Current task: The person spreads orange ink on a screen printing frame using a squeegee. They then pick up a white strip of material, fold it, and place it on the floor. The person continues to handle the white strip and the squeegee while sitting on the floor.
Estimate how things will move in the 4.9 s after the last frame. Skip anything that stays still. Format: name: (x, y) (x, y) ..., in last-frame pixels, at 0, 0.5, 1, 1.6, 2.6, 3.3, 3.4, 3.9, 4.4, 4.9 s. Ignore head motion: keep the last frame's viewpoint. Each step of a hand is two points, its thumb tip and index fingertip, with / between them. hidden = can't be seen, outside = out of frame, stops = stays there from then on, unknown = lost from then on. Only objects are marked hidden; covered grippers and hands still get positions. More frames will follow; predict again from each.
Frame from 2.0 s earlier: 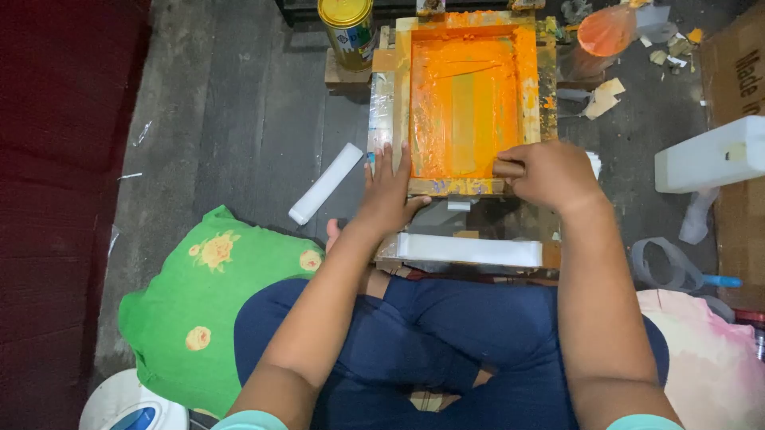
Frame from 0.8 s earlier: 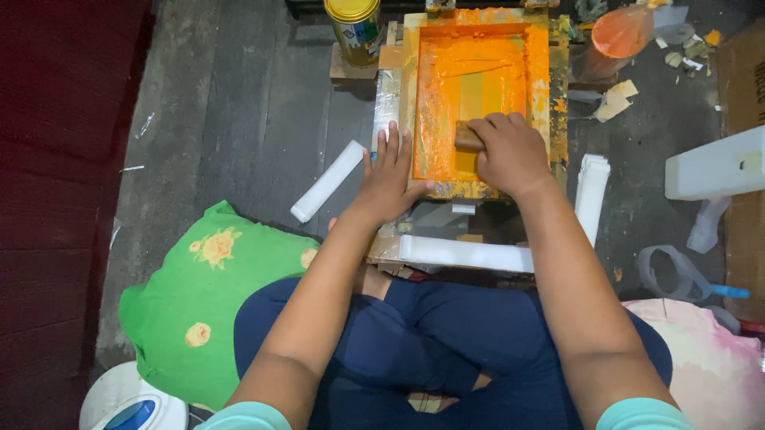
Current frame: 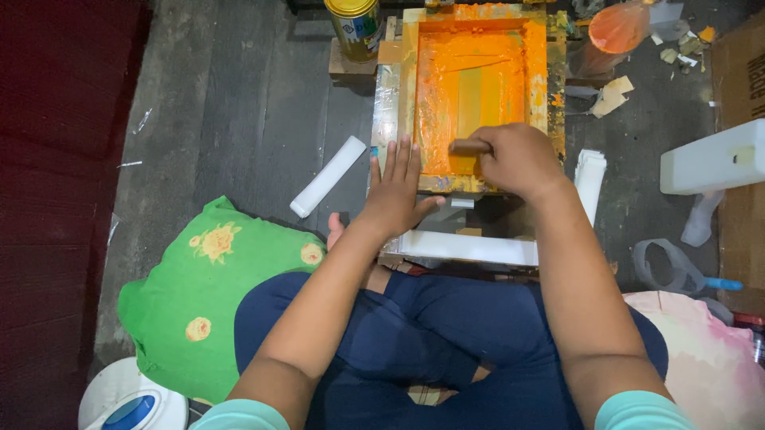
wooden squeegee: (476, 148) (475, 134) (470, 171) (474, 120) (476, 168) (474, 136) (474, 144) (475, 169) (475, 166) (484, 126)
left hand: (443, 200)/(416, 148) (441, 176)/(415, 131) (442, 224)/(419, 159) (436, 216)/(408, 171) (438, 210)/(410, 162) (436, 184)/(410, 138) (437, 199)/(410, 149) (436, 213)/(411, 165) (436, 214)/(411, 165) (434, 191)/(410, 145)
right hand: (490, 155)/(479, 155) (478, 149)/(467, 121) (483, 177)/(462, 164) (490, 134)/(477, 110) (493, 176)/(468, 162) (482, 155)/(468, 129) (480, 161)/(464, 135) (485, 177)/(472, 174) (484, 173)/(472, 166) (501, 140)/(486, 114)

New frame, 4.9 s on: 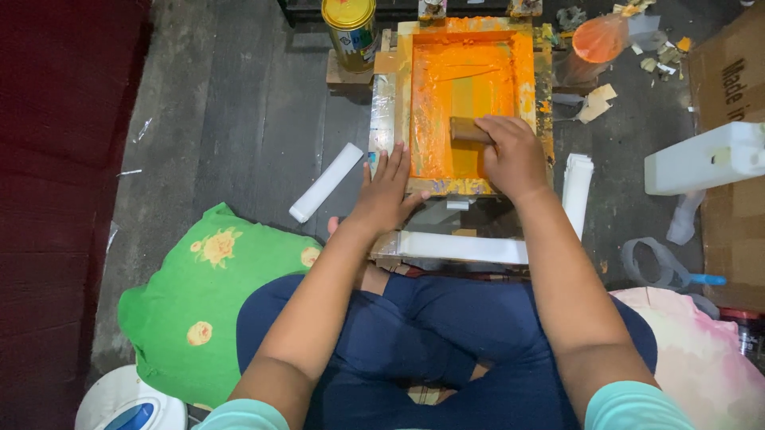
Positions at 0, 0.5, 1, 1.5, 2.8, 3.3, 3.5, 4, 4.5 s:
wooden squeegee: (476, 131) (468, 140) (465, 168) (467, 141) (465, 153) (468, 139) (467, 147) (462, 163) (468, 129)
left hand: (430, 193)/(407, 150) (429, 182)/(407, 142) (428, 208)/(408, 159) (423, 207)/(406, 165) (432, 214)/(409, 166) (428, 181)/(407, 142) (431, 184)/(407, 144) (435, 209)/(409, 161) (429, 181)/(408, 139)
right hand: (493, 144)/(477, 120) (474, 158)/(466, 128) (474, 178)/(459, 160) (473, 149)/(462, 136) (476, 163)/(464, 156) (478, 147)/(467, 130) (475, 158)/(463, 140) (471, 166)/(468, 168) (476, 142)/(467, 118)

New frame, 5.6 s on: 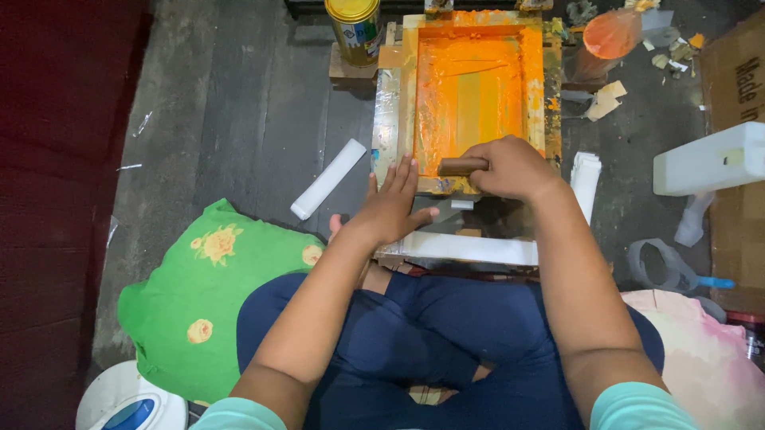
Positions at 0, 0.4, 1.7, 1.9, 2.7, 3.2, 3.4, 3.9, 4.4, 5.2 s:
wooden squeegee: (466, 167) (473, 129) (472, 125) (470, 130) (474, 169) (475, 137) (478, 126) (463, 129) (469, 165) (473, 173)
left hand: (440, 212)/(414, 164) (435, 180)/(413, 138) (428, 174)/(412, 138) (429, 173)/(412, 137) (437, 195)/(413, 150) (436, 195)/(412, 150) (435, 183)/(413, 142) (433, 176)/(413, 137) (435, 197)/(413, 157) (438, 201)/(417, 158)
right hand: (480, 173)/(463, 166) (488, 138)/(473, 122) (488, 143)/(471, 115) (477, 148)/(470, 122) (492, 172)/(475, 171) (495, 150)/(472, 133) (494, 143)/(475, 120) (481, 145)/(470, 121) (493, 172)/(477, 160) (472, 184)/(456, 169)

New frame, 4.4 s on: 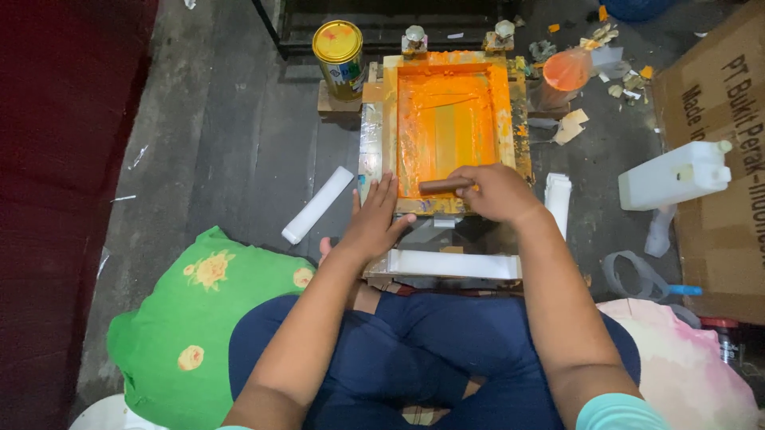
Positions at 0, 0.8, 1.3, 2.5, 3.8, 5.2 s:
wooden squeegee: (446, 185) (450, 193) (455, 152) (502, 193) (523, 158) (517, 155)
left hand: (417, 215)/(396, 179) (419, 218)/(399, 180) (415, 199)/(395, 164) (396, 232)/(379, 208) (447, 260)/(439, 238) (455, 262)/(449, 249)
right hand: (468, 191)/(453, 180) (449, 201)/(435, 189) (457, 165)/(447, 147) (499, 211)/(495, 178) (489, 191)/(508, 165) (486, 190)/(507, 165)

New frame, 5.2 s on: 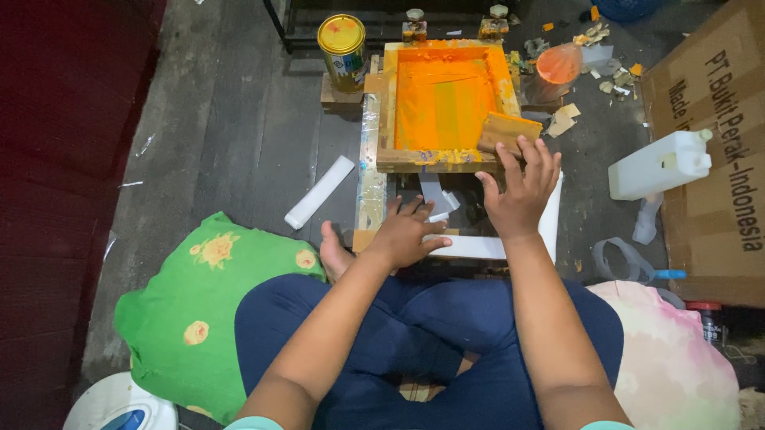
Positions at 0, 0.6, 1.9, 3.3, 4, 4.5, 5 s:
wooden squeegee: (508, 135) (503, 143) (495, 169) stops
orange-inked screen printing frame: (449, 106) (447, 109) (444, 121) stops
translucent white strip with folded end: (433, 196) (428, 204) (448, 202) (458, 212) (438, 201) (419, 192) (410, 188)
left hand: (450, 240)/(445, 229) (414, 228)/(413, 216) (395, 196)/(399, 188) (409, 203)/(413, 200) (383, 191)/(392, 190) (368, 183)/(376, 181) (355, 180)/(362, 178)
right hand: (479, 172)/(499, 146) (476, 180)/(497, 151) (411, 228)/(422, 185) (430, 205)/(422, 195) (446, 207)/(441, 207) (454, 194)/(452, 184) (459, 191)/(455, 179)

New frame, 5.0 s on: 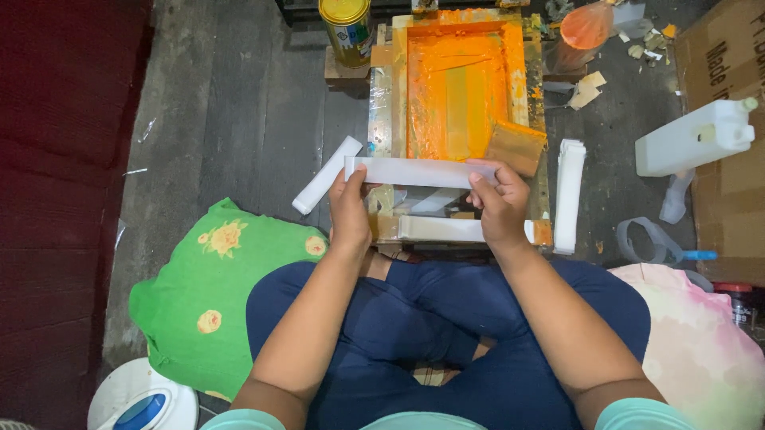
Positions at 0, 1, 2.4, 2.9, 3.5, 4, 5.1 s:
translucent white strip with folded end: (422, 172) (417, 171) (388, 188) (369, 196) (375, 193) (392, 195) (435, 185)
left hand: (362, 164)/(370, 162) (359, 163)/(366, 160) (420, 183)/(422, 156) (432, 195)/(449, 183) (425, 186)/(438, 181) (421, 183)/(431, 175) (419, 183)/(429, 168)
right hand: (475, 174)/(471, 160) (476, 174)/(472, 161) (449, 186)/(444, 179) (429, 200)/(429, 201) (439, 197)/(440, 199) (452, 185)/(450, 185) (499, 160)/(493, 165)

